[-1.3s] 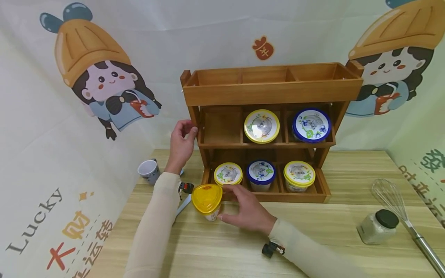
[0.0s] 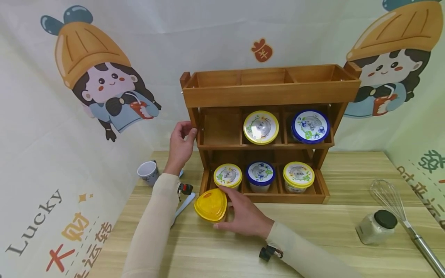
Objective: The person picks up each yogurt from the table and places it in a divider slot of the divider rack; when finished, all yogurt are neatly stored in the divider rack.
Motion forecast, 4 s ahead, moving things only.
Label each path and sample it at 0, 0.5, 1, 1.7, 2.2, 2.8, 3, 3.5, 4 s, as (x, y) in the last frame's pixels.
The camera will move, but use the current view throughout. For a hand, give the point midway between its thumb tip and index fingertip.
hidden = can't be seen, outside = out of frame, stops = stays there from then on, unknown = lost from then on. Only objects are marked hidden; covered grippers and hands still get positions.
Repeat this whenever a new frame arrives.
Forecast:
yogurt cup with triangular yellow lid: (211, 206) (215, 202) (217, 192) (225, 159) (220, 141) (217, 126) (216, 124) (214, 127) (216, 128)
right hand: (212, 200) (215, 197) (218, 186) (226, 158) (222, 140) (218, 127) (216, 125) (216, 129) (218, 134)

